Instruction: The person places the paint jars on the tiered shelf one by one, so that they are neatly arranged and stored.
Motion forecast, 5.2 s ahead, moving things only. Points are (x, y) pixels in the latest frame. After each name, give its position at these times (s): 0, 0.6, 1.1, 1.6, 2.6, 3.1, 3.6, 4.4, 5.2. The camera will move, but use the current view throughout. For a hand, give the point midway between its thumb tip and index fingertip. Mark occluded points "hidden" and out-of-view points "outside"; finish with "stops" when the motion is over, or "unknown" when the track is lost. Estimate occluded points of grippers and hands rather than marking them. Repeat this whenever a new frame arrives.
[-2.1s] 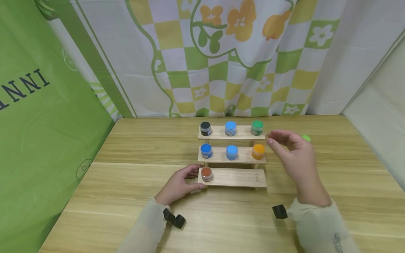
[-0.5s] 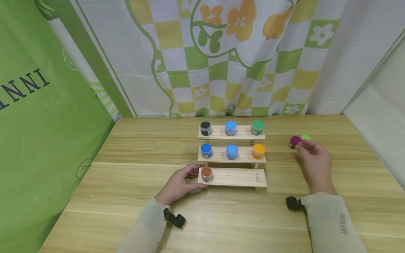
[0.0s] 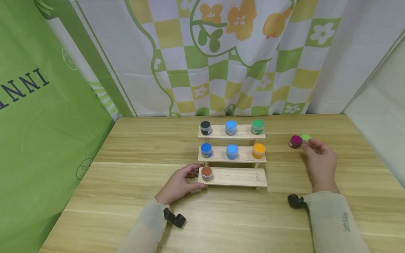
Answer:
lime green paint jar: (305, 139) (305, 139) (305, 139) (306, 139) (302, 150) (300, 154) (298, 154) (285, 151) (260, 163)
right hand: (306, 141) (310, 138) (307, 135) (307, 137) (305, 146) (303, 151) (301, 151) (289, 149) (266, 164)

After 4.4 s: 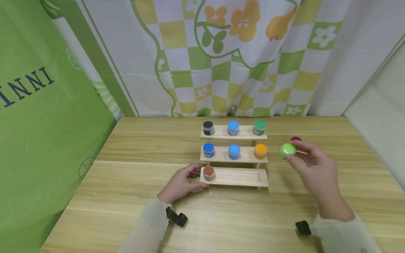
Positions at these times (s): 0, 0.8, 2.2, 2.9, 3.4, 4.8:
lime green paint jar: (287, 151) (263, 163) (246, 176) (242, 176) (238, 175) (235, 174)
right hand: (290, 150) (268, 164) (248, 175) (246, 175) (242, 175) (238, 173)

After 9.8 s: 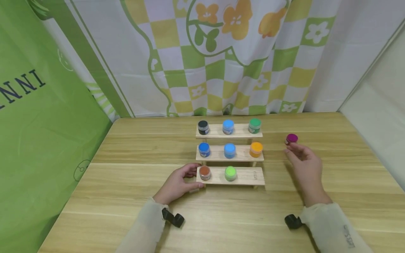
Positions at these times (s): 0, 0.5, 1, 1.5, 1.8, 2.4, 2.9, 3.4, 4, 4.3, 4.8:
purple paint jar: (291, 140) (291, 140) (291, 140) (291, 140) (291, 139) (291, 141) (289, 147) (285, 156) (279, 159) (273, 161) (268, 166)
right hand: (288, 147) (292, 146) (296, 141) (296, 136) (294, 136) (295, 137) (292, 145) (289, 153) (283, 156) (277, 159) (271, 164)

